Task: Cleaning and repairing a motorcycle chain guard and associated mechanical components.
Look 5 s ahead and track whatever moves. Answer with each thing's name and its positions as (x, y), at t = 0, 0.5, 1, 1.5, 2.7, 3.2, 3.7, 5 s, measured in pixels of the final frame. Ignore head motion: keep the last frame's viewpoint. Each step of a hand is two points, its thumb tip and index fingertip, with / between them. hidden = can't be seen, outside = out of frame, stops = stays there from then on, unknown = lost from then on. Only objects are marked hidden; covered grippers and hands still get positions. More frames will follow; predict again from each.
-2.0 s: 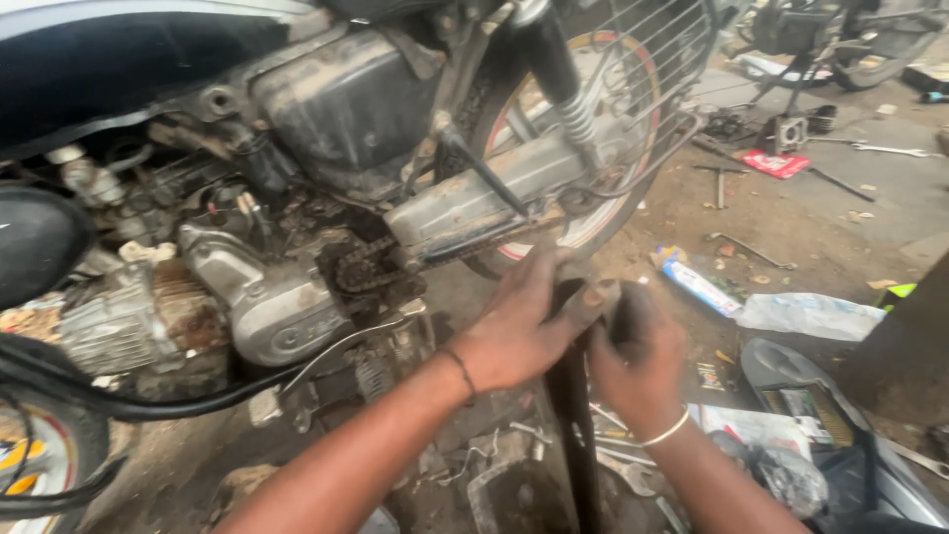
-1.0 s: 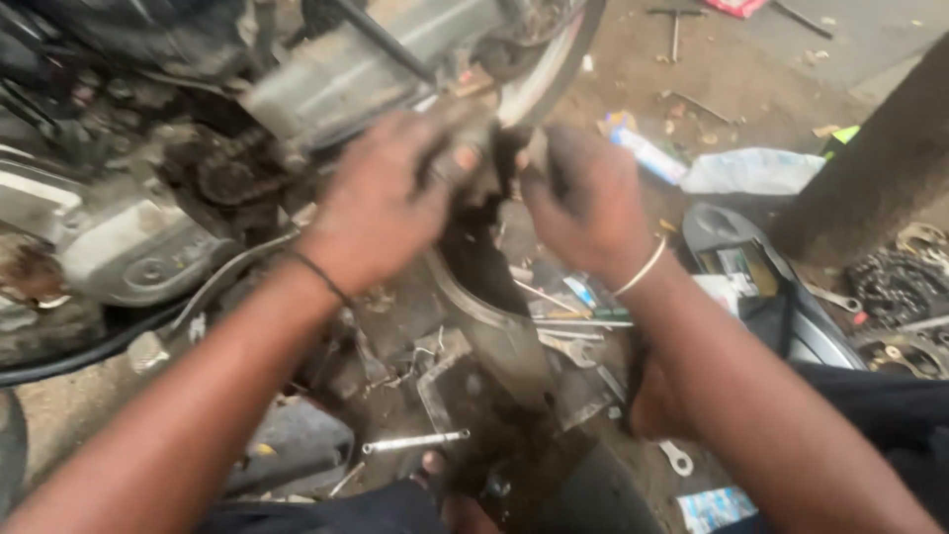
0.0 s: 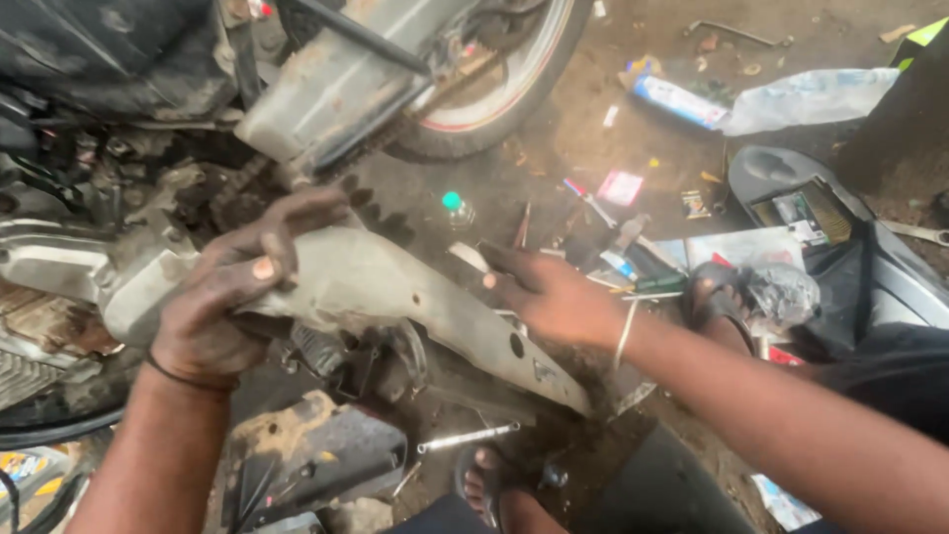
grey metal chain guard: (415, 304) (417, 315) (442, 325) (433, 341) (488, 318) hidden hidden (432, 295)
flat orange scraper blade: (482, 263) (567, 375) (576, 381) (578, 393) (625, 325) (547, 321) (522, 348) (540, 356)
left hand: (268, 271)/(282, 281) (252, 281)/(266, 292) (284, 310)/(293, 302) (306, 333)/(345, 266) (445, 338)/(416, 256) unknown
right hand: (490, 284)/(484, 245) (597, 400)/(543, 369) (595, 409)/(559, 380) (616, 428)/(595, 407) (608, 345)/(607, 347) (551, 339)/(541, 332) (552, 365)/(513, 363) (553, 370)/(516, 363)

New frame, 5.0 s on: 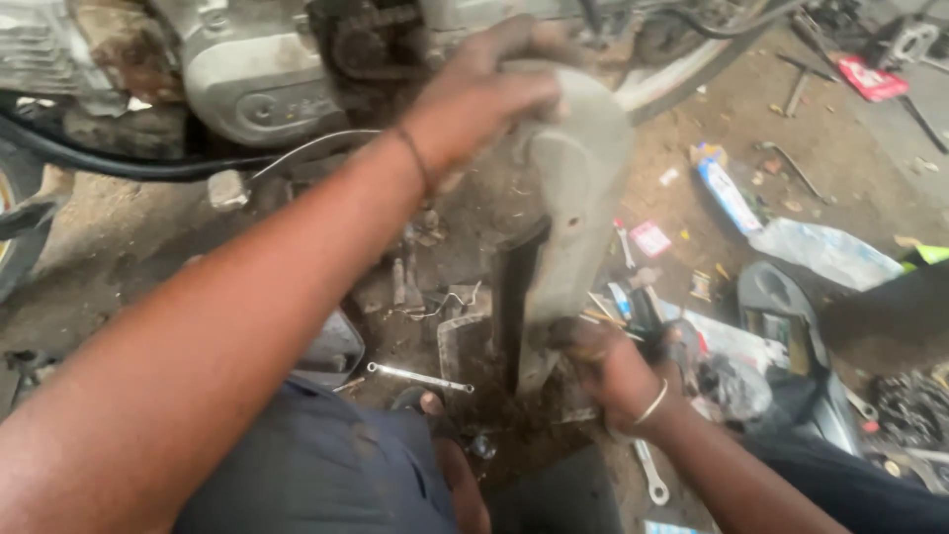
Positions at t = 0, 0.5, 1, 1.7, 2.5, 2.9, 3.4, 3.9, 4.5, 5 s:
grey metal chain guard: (574, 230) (564, 233) (568, 242) (567, 248) (559, 230) (553, 230) (561, 233) (552, 227) (538, 228) (550, 231)
flat orange scraper blade: (575, 349) (582, 336) (595, 350) (570, 384) (569, 365) (582, 343) (563, 367) (562, 352) (573, 334) (583, 322)
left hand: (549, 107)/(578, 67) (546, 117)/(575, 75) (549, 120)/(572, 87) (546, 127)/(572, 90) (539, 83)/(529, 97) (523, 78)/(512, 81) (530, 77)/(521, 59) (522, 79)/(518, 61) (506, 88)/(495, 62) (515, 87)/(499, 81)
right hand: (578, 366)/(551, 342) (572, 346)/(556, 333) (584, 351)/(572, 334) (567, 407)/(552, 387) (556, 371)/(544, 357) (560, 350)/(551, 340) (560, 370)/(549, 356) (562, 360)/(552, 339) (567, 363)/(556, 336) (568, 337)/(561, 329)

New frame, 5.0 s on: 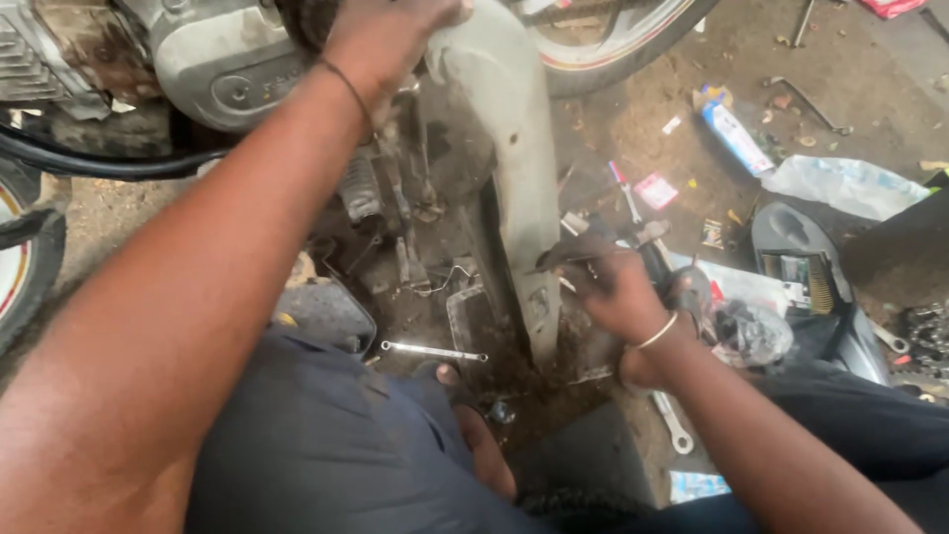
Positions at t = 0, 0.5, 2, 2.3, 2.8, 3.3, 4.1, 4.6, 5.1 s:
grey metal chain guard: (522, 166) (533, 160) (494, 156) (495, 150) (482, 156) (418, 177) (435, 192) (430, 184) (683, 140)
flat orange scraper blade: (571, 258) (567, 282) (562, 364) (563, 382) (574, 375) (594, 309) (566, 377) (772, 383) (926, 315)
left hand: (459, 9)/(445, 8) outside/(439, 19) (404, 28)/(396, 2) (402, 27)/outside (385, 32)/(381, 2) (316, 84)/(301, 55) (418, 168)/(397, 130) (494, 294)/(522, 254) (662, 211)/(723, 55)
right hand: (557, 276)/(549, 268) (564, 287)/(554, 271) (578, 361)/(538, 336) (581, 374)/(538, 346) (592, 386)/(558, 350) (575, 323)/(576, 318) (581, 400)/(566, 379) (816, 404)/(740, 316) outside

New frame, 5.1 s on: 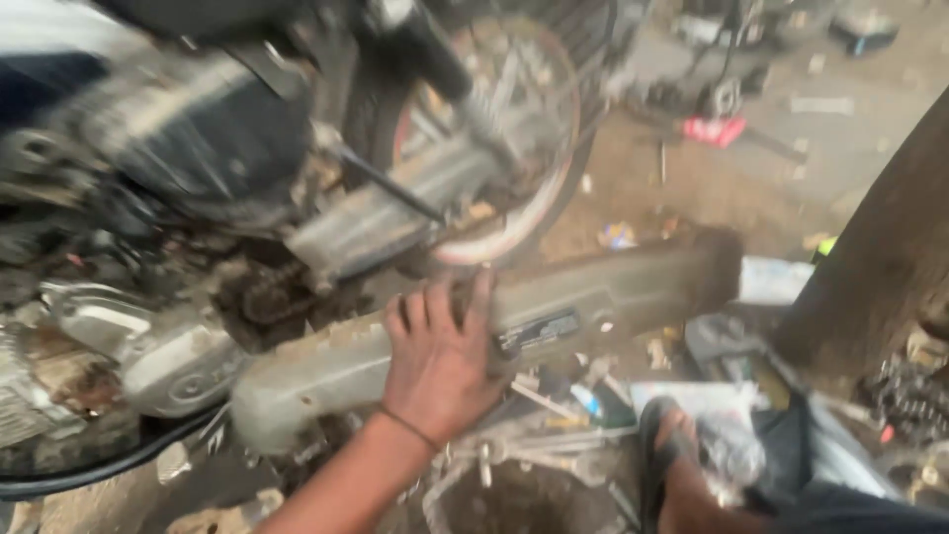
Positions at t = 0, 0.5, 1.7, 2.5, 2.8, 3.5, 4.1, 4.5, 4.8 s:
grey metal chain guard: (497, 326) (601, 357) (428, 415) (380, 377) (385, 349) (396, 365) (398, 382) (383, 397) (374, 402)
flat orange scraper blade: (736, 405) (815, 294) (473, 320) (479, 349) (418, 364) (380, 320) (413, 271) (439, 247) (451, 248)
left hand: (511, 377)/(491, 272) (615, 398)/(550, 328) (380, 343)/(376, 300) (270, 289)/(298, 271) (292, 251)/(332, 243) (322, 262)/(359, 253) (339, 272)/(361, 261) (323, 280)/(369, 255) (313, 287)/(372, 258)
right hand: (873, 383)/(841, 313) (754, 311)/(757, 295) (439, 337)/(431, 294) (505, 340)/(432, 235) (403, 352)/(379, 323) (359, 342)/(334, 325) (389, 318)/(372, 302) (405, 306)/(389, 302) (427, 306)/(414, 292)

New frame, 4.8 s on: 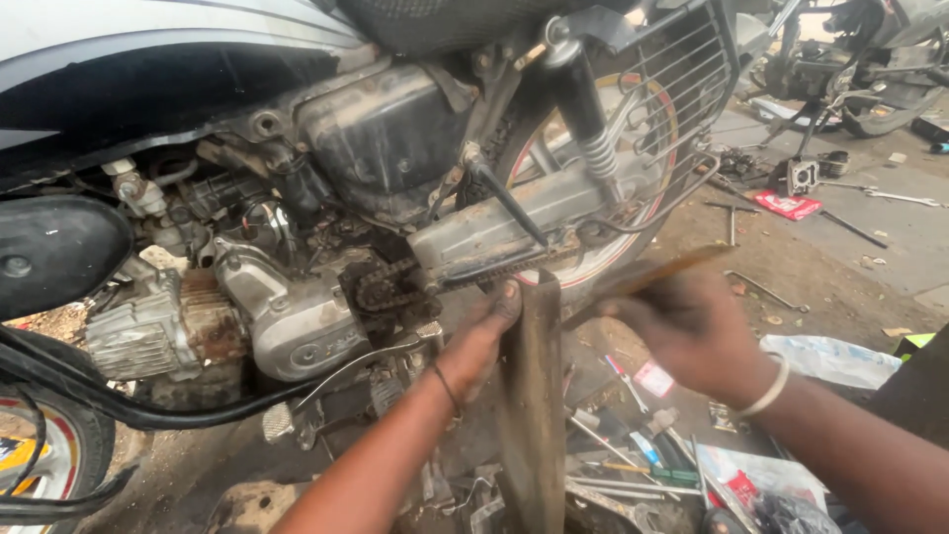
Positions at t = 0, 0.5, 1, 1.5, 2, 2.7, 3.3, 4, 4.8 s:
flat orange scraper blade: (647, 282) (675, 248) (600, 311) (559, 354) (572, 364) (637, 271) (625, 286) (631, 282) (619, 289)
left hand: (513, 290)/(539, 279) (505, 282)/(526, 278) (501, 282)/(529, 280) (511, 286)/(520, 276) (509, 283)/(520, 272) (528, 289)/(547, 280) (521, 288)/(547, 281) (513, 284)/(539, 274) (510, 281)/(533, 271)
right hand: (609, 329)/(599, 314) (617, 308)/(610, 294) (584, 337)/(577, 323) (573, 368)/(561, 349) (575, 368)/(563, 357) (591, 316)/(582, 298) (597, 323)/(592, 306) (595, 319)/(589, 304) (588, 340)/(600, 333)

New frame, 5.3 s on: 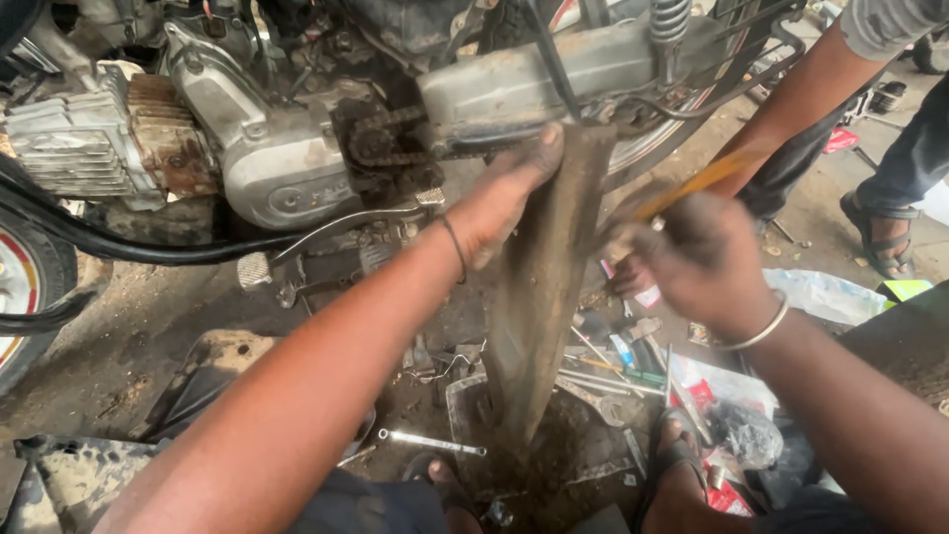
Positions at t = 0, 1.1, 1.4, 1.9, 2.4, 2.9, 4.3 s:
grey metal chain guard: (543, 282) (544, 281) (543, 281) (534, 274) (517, 270) (525, 271) (523, 258)
flat orange scraper blade: (682, 193) (686, 197) (660, 221) (628, 241) (570, 321) (596, 268) (588, 319)
left hand: (551, 132)/(577, 142) (556, 134)/(577, 141) (546, 141)/(567, 146) (531, 131)/(552, 135) (501, 123)/(525, 123) (511, 126)/(534, 131) (498, 132)/(508, 127)
right hand: (617, 231)/(631, 231) (609, 249)/(622, 247) (605, 263)/(606, 255) (589, 284)/(588, 273) (556, 337)/(551, 335) (564, 297)/(561, 288) (566, 334)/(557, 328)

